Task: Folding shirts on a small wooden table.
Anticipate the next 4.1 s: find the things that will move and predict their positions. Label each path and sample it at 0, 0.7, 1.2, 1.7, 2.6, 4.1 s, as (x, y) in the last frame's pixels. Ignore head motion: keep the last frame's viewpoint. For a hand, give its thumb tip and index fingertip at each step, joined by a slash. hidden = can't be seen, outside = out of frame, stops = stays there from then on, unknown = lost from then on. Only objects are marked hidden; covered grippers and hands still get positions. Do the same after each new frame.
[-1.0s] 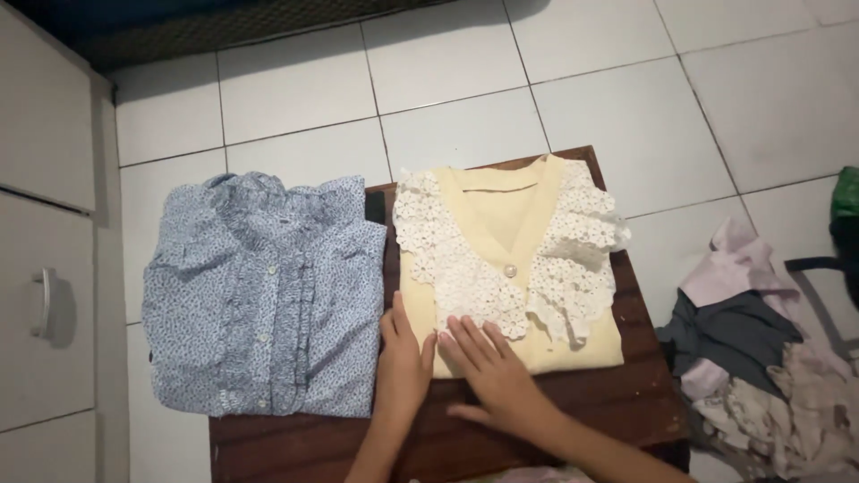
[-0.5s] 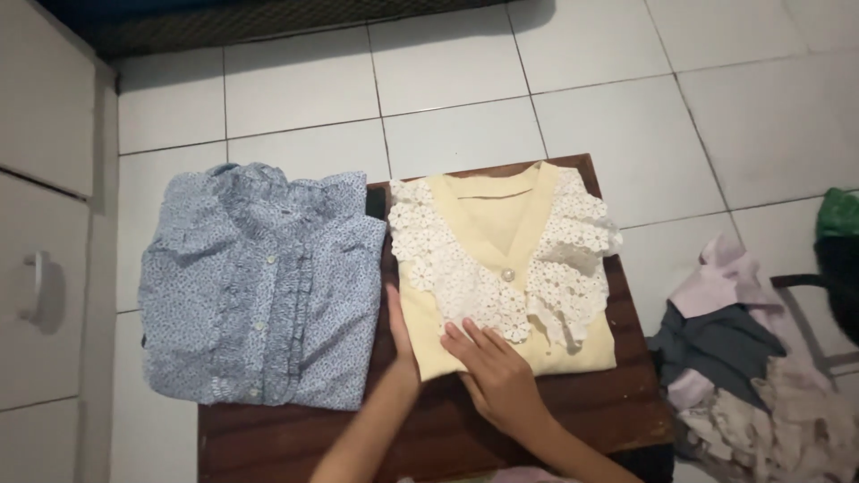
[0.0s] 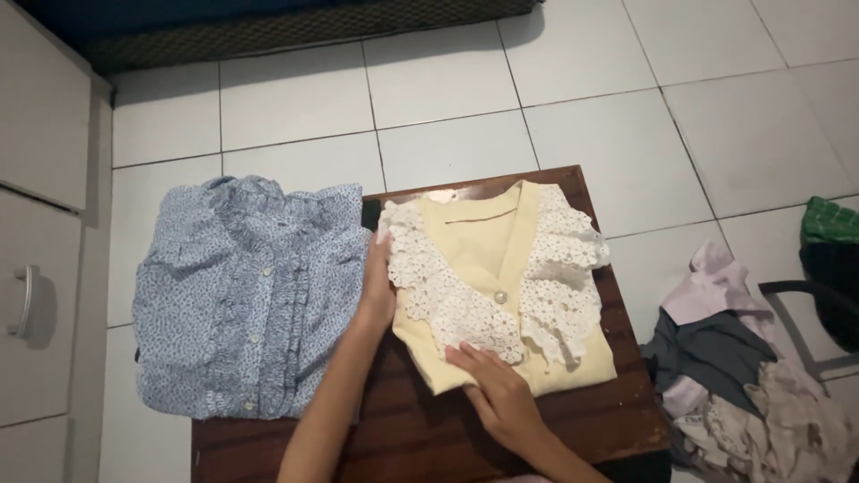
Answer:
yellow cardigan with white lace collar: (497, 288) (486, 289) (459, 285) (493, 291) stops
left hand: (384, 235)/(396, 221) (536, 339)/(542, 311) (449, 294)/(468, 281) (518, 355)/(514, 314) (488, 291)/(453, 261) (425, 347)/(374, 316)
right hand: (462, 389)/(446, 359) (612, 348)/(591, 326) (508, 257)/(499, 224) (546, 314)/(549, 276) (603, 258)/(601, 264) (582, 278)/(601, 275)

